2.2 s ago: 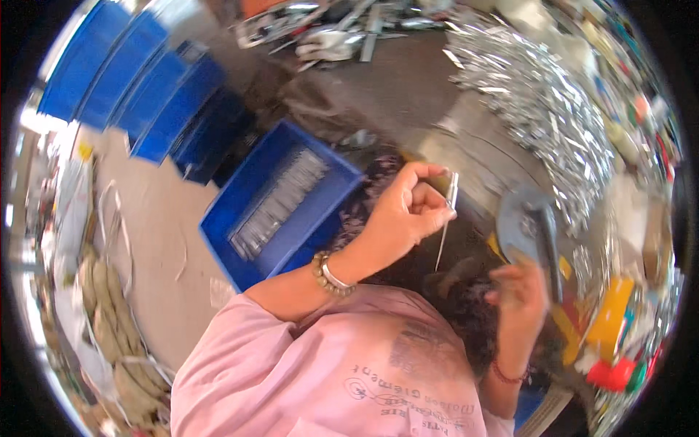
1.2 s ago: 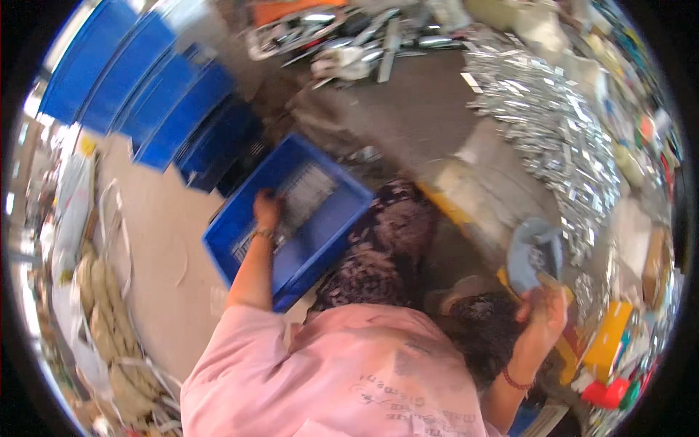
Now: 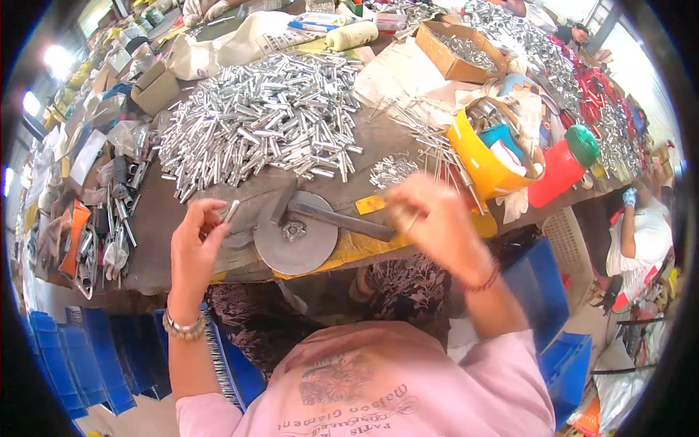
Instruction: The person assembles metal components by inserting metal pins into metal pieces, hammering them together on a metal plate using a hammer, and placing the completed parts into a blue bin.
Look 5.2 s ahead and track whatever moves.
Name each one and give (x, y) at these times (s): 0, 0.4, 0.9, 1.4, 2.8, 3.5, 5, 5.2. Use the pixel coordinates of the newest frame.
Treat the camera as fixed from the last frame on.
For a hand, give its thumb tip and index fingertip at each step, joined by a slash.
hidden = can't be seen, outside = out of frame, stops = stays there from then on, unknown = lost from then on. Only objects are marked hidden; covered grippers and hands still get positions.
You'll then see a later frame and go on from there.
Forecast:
short silver metal tube: (230, 212) (267, 250) (277, 245) (276, 242) (265, 222) (281, 232) (283, 252) (280, 254)
thin metal rod: hidden hidden hidden hidden hidden hidden (295, 245) (316, 244)
left hand: (223, 228)/(220, 206) (256, 264)/(261, 240) (264, 256)/(272, 242) (271, 247)/(270, 235) (257, 212)/(253, 218) (278, 238)/(275, 231) (279, 260)/(274, 250) (277, 260)/(274, 250)
right hand: (394, 209)/(390, 199) (439, 173)/(435, 172) (428, 172)/(426, 169) (407, 170)/(406, 168) (378, 219)/(376, 208) (386, 204)/(386, 200) (312, 258)/(311, 253) (362, 222)/(360, 218)

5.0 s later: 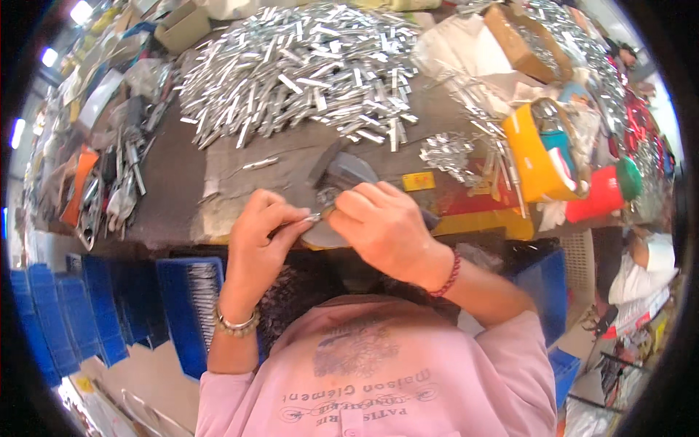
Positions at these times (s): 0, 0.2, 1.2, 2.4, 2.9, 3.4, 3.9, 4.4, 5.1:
hammer with dark handle: (352, 177) (352, 177) (352, 177) (364, 199) (365, 206) (359, 184) stops
short silver metal tube: (310, 219) (307, 219) (317, 216) (319, 214) (319, 214) (313, 223) (314, 224) (230, 248) (207, 298)
thin metal rod: (327, 213) (348, 213) (339, 213) (351, 211) (342, 206) (342, 239) (334, 261) (263, 279) hidden
left hand: (305, 226)/(302, 215) (302, 226)/(301, 215) (313, 223)/(307, 213) (311, 224)/(309, 211) (311, 222)/(307, 211) (311, 233)/(314, 215) (306, 245)/(285, 207) (241, 264)/(218, 243) (205, 297)/(194, 298)
right hand: (344, 230)/(343, 225) (405, 199)/(404, 194) (339, 216)/(334, 206) (404, 228)/(378, 203) (399, 226)/(379, 200) (370, 259)/(372, 247) (341, 286)/(336, 272) (348, 259)/(339, 240) (381, 219)/(374, 211)

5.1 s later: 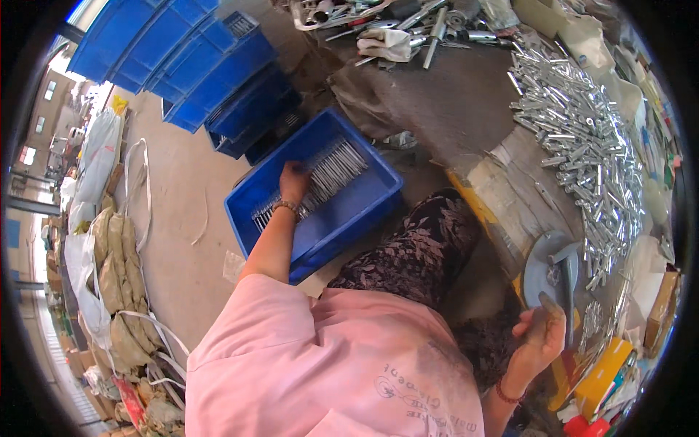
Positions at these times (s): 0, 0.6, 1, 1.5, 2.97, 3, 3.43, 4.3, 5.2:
short silver metal tube: hidden hidden (537, 131) (540, 240) (527, 266) stops
left hand: (307, 172)/(297, 162) (485, 123)/(486, 113) (534, 144)/(541, 129) (539, 236)/(547, 225) (518, 267)/(527, 258) (519, 266)/(527, 257) (519, 267)/(529, 260) (514, 263)/(530, 259) (521, 267)/(529, 262)
right hand: (538, 310)/(539, 299) (513, 308)/(517, 300) (542, 347)/(553, 340) (595, 338)/(595, 336) (545, 309)/(547, 307) (545, 309)/(547, 307) (542, 308)/(544, 306) (584, 310)/(587, 303) (542, 280)/(562, 254)

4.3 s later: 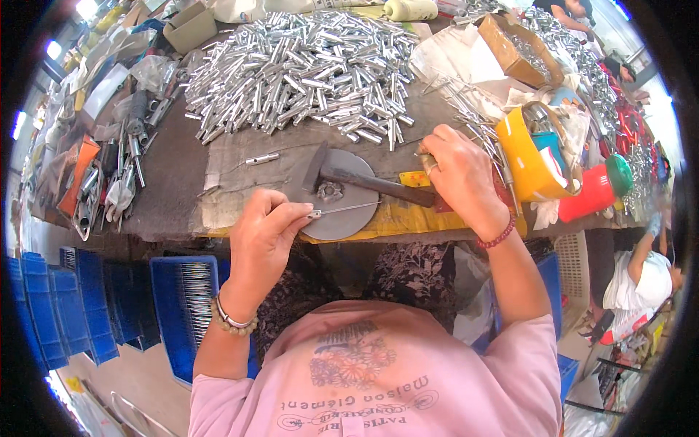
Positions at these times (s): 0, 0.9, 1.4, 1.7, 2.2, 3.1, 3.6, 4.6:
short silver metal tube: (311, 214) (315, 213) (317, 213) (315, 213) (318, 211) (317, 213) (319, 217) (199, 312)
thin metal rod: (349, 208) (328, 213) (329, 214) (338, 214) (355, 213) (349, 210) (338, 252) hidden
left hand: (305, 220)/(305, 207) (309, 218)/(307, 209) (309, 218)/(308, 208) (308, 217)/(306, 208) (311, 217)/(309, 206) (307, 219)/(308, 206) (301, 237)/(285, 201) (201, 311)/(192, 311)
right hand: (431, 157)/(427, 150) (333, 204)/(310, 175) (328, 197)/(308, 179) (321, 212)/(302, 193) (389, 187)/(375, 165) (385, 212)/(374, 197) (348, 278)/(344, 269) (391, 197)/(388, 178)

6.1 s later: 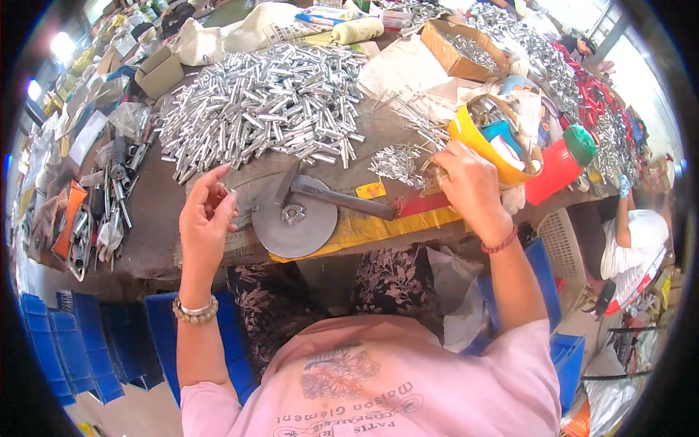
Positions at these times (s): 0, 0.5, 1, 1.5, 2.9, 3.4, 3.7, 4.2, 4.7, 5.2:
short silver metal tube: (230, 197) (269, 235) (284, 238) (277, 238) stops
thin metal rod: hidden hidden (331, 216) (300, 234) (312, 231) stops
left hand: (229, 196)/(229, 173) (260, 235)/(266, 224) (276, 244)/(273, 233) (278, 245)/(271, 236) (272, 248)/(269, 241) stops
right hand: (445, 169)/(438, 161) (439, 166)/(433, 163) (348, 220)/(346, 217) (318, 232)/(318, 233) (436, 191)/(438, 181) (438, 195)/(439, 188) (439, 193)/(441, 186) (438, 195)/(440, 187) (438, 196)/(440, 187) (432, 185)/(433, 180)

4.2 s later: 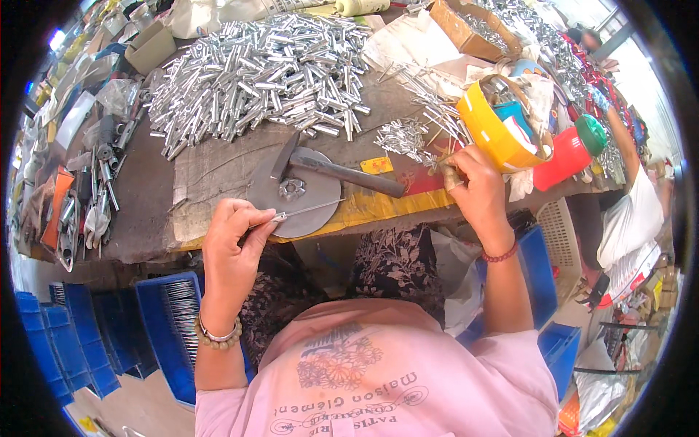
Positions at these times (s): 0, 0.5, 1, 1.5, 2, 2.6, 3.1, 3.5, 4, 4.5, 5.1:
hammer with dark handle: (334, 172) (334, 172) (334, 172) (334, 172) (334, 172) (335, 190) (326, 210) (332, 193) (323, 161) stops
short silver metal tube: (276, 217) (276, 218) (276, 218) (282, 217) (282, 214) (284, 215) (281, 214) (282, 214) (282, 220) (282, 223) (169, 313)
thin metal rod: (315, 208) (314, 207) (314, 207) (297, 215) (306, 212) (317, 208) (316, 203) (306, 204) (310, 228) (304, 255) hidden
right hand: (447, 175)/(449, 166) (446, 175)/(450, 166) (443, 164)/(444, 158) (306, 209)/(300, 201) (308, 212)/(300, 209) (361, 209)/(337, 187) (358, 227)/(334, 215) (355, 212)/(329, 189) (339, 232)/(341, 222) (317, 279)/(311, 266) (349, 199)/(344, 178)

